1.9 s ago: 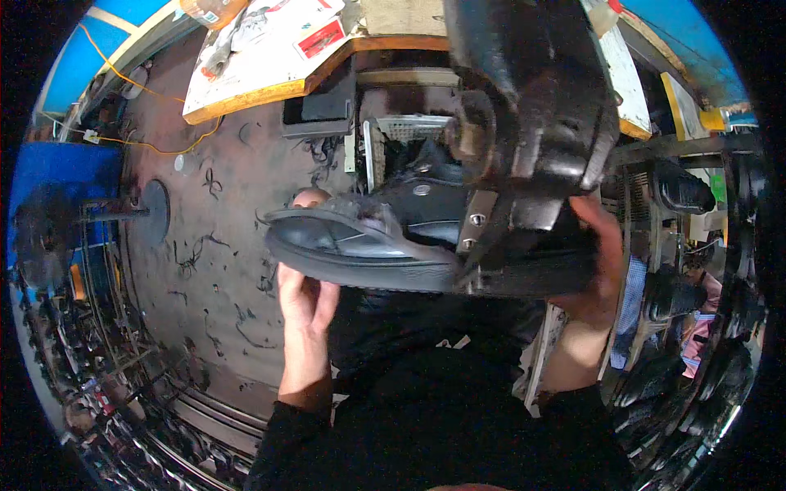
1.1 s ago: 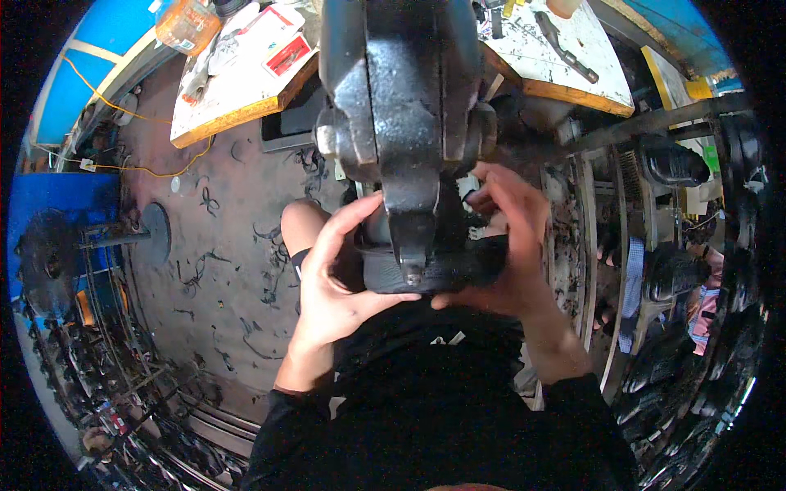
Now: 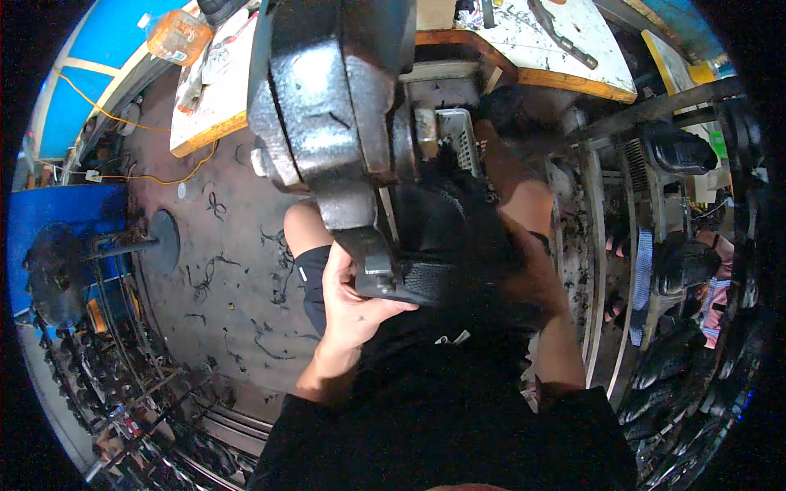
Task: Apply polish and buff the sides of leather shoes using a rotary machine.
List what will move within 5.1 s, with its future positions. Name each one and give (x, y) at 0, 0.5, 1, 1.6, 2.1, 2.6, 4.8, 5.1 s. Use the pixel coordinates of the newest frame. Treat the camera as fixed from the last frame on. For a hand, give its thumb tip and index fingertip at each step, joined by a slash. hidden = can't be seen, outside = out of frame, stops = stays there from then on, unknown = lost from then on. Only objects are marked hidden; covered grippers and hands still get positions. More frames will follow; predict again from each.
black leather shoe: (448, 245) (494, 228) (647, 383) (678, 310) stops
black leather shoe: hidden hidden (692, 361) (671, 355) (671, 400) (521, 262) (357, 236) (369, 249)
left hand: (421, 305)/(370, 230) (394, 291)/(332, 210) (472, 285)/(482, 251) (456, 286)/(466, 261) (490, 298)/(502, 269) (435, 312)/(412, 200) (262, 277)/(237, 231) (377, 326)/(280, 229)
right hand: (480, 280)/(493, 213) (593, 279)/(663, 190) (627, 436)/(666, 428) (632, 374)/(661, 372) (666, 416)/(679, 423) (626, 284)/(617, 249) (431, 260)/(442, 177) (414, 271)/(407, 207)

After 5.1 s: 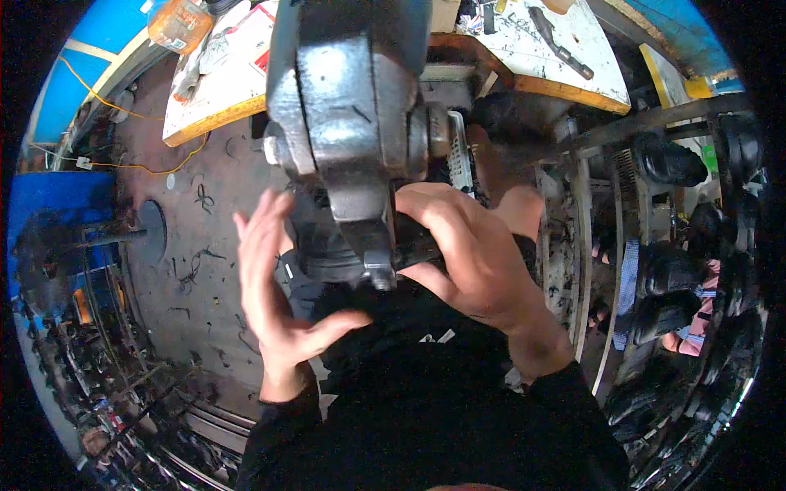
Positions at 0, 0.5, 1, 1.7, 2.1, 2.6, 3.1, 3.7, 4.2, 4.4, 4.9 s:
black leather shoe: (362, 245) (417, 246) (413, 249) (456, 228) (482, 218) (424, 227) (337, 231) (407, 247) (451, 243) (462, 239) (450, 231)
left hand: (366, 323)/(273, 223) (437, 293)/(410, 202) (416, 284)/(395, 213) (405, 285)/(378, 213) (356, 256)/(342, 209) (301, 257)/(309, 205) (228, 309)/(171, 273) (409, 302)/(355, 198) (424, 295)/(378, 213) (418, 304)/(374, 224) (408, 275)/(363, 204)
right hand: (405, 270)/(401, 206) (430, 279)/(440, 203) (418, 283)/(422, 205) (502, 227)/(522, 170) (568, 221)/(611, 144) (554, 241)/(613, 143) (429, 287)/(447, 188) (412, 291)/(445, 190) (517, 268)/(505, 222) (555, 277)/(528, 223) (469, 277)/(498, 164)

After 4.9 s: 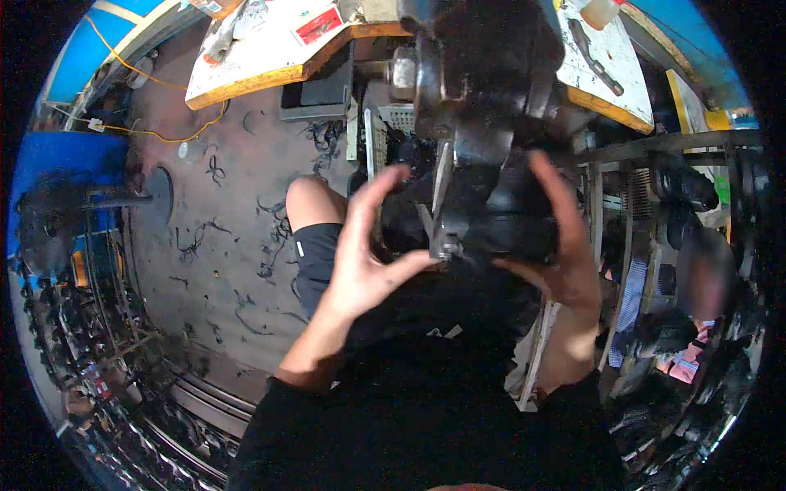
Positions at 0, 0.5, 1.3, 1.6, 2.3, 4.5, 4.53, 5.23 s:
black leather shoe: (479, 221) (533, 237) (473, 227) (429, 206) (527, 229) (677, 279) stops
black leather shoe: hidden hidden hidden hidden hidden (637, 409) (636, 408) (626, 445)
left hand: (430, 262)/(392, 185) (435, 258)/(398, 188) (361, 240)/(318, 173) (336, 245)/(290, 179) (364, 212)/(361, 165) (388, 206)/(394, 192) (389, 206)/(396, 192) (429, 221)/(434, 208)
right hand: (494, 268)/(533, 161) (675, 219)/(657, 176) (666, 184)/(628, 131) (532, 263)/(579, 143) (685, 218)/(663, 175) (623, 412)/(639, 421) (617, 416)/(635, 422) (620, 457)/(634, 465)

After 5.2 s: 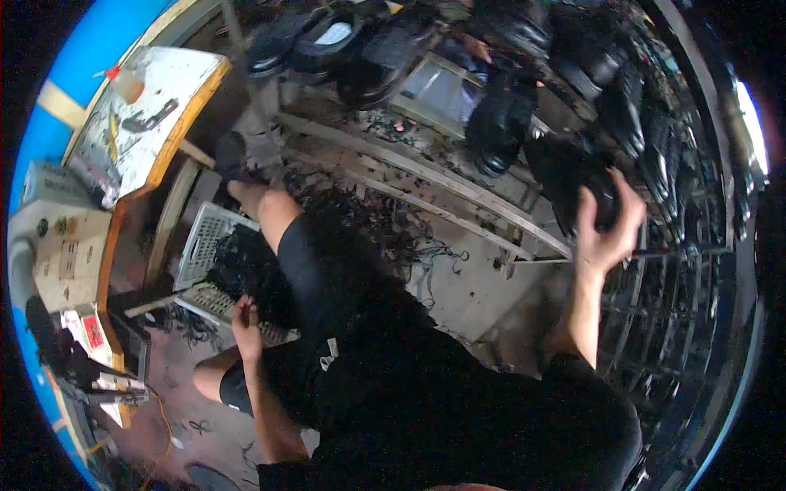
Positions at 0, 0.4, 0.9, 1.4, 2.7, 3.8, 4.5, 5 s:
black leather shoe: (575, 182) (369, 243) (251, 236) (217, 263) (199, 348) (231, 279) (214, 312) (201, 362)
left hand: (253, 306)/(248, 295) (225, 356)/(238, 288) (216, 380)/(159, 351) (202, 404)/(165, 366) (197, 399)/(142, 397) (199, 381)/(167, 369) (207, 407)/(193, 386) (194, 434)/(167, 452)
right hand: (589, 194)/(613, 176) (466, 192)/(433, 145) (297, 154)/(292, 113) (199, 220)/(185, 129) (196, 361)/(144, 335) (245, 227)/(200, 180) (190, 295)/(134, 236) (205, 361)/(148, 332)

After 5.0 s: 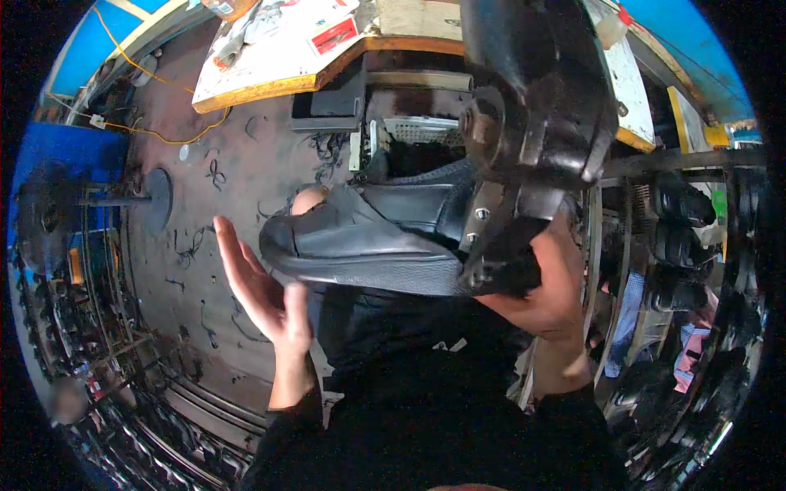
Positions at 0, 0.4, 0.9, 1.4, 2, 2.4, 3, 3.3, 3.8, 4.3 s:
black leather shoe: (399, 233) (451, 249) (466, 253) (461, 252) (518, 255) (485, 236) (590, 459) (636, 426) (632, 412) (632, 412)
black leather shoe: hidden hidden hidden hidden hidden hidden (617, 451) (617, 451) (609, 448) (603, 475)
left hand: (317, 280)/(233, 225) (430, 291)/(429, 187) (449, 311)/(404, 212) (450, 316)/(410, 224) (446, 311)/(397, 217) (382, 275)/(371, 229) (449, 218)/(459, 218) (437, 212)/(444, 208) (438, 217)/(443, 212) (462, 245)/(467, 232)
right hand: (475, 293)/(490, 202) (456, 305)/(494, 203) (489, 284)/(501, 235) (477, 303)/(491, 246) (577, 279)/(596, 228) (578, 301)/(596, 197) outside (601, 437)/(624, 432) (581, 457)/(600, 464) (594, 489)/outside

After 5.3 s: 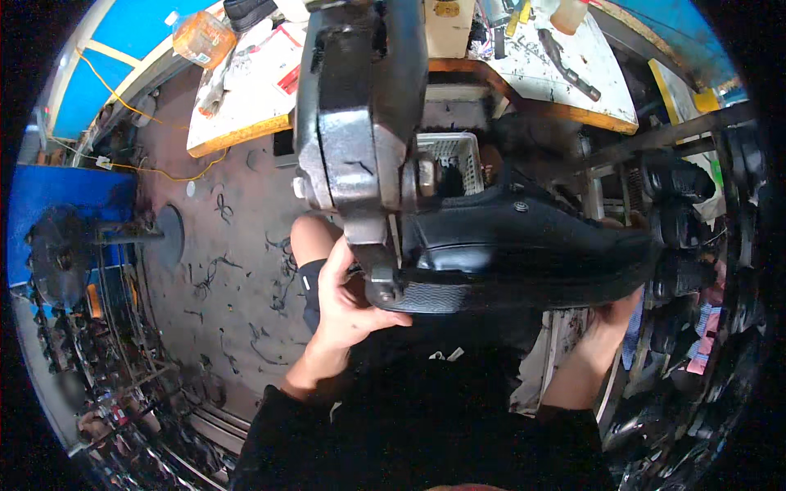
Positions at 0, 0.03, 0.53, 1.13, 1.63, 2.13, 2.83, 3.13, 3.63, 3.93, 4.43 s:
black leather shoe: (510, 252) (509, 251) (393, 246) (376, 242) (395, 263) (412, 272) (444, 271) (478, 252) (493, 246) (490, 249) (387, 252)
left hand: (410, 326)/(367, 217) (405, 324)/(360, 216) (294, 301)/(272, 223) (282, 277)/(244, 234) (402, 291)/(394, 236) (401, 305)/(377, 246) (407, 302)/(387, 248) (406, 300)/(382, 243) (383, 288)/(368, 229) (379, 279)/(381, 231) (295, 294)/(296, 264)
right hand: (620, 255)/(623, 218) (626, 252)/(627, 214) (499, 265)/(529, 182) (439, 289)/(459, 208) (419, 293)/(429, 221) (442, 274)/(445, 214) (475, 256)/(475, 202) (546, 228)/(563, 170) (613, 216)/(648, 153) (607, 262)/(664, 153) (479, 305)/(547, 194)

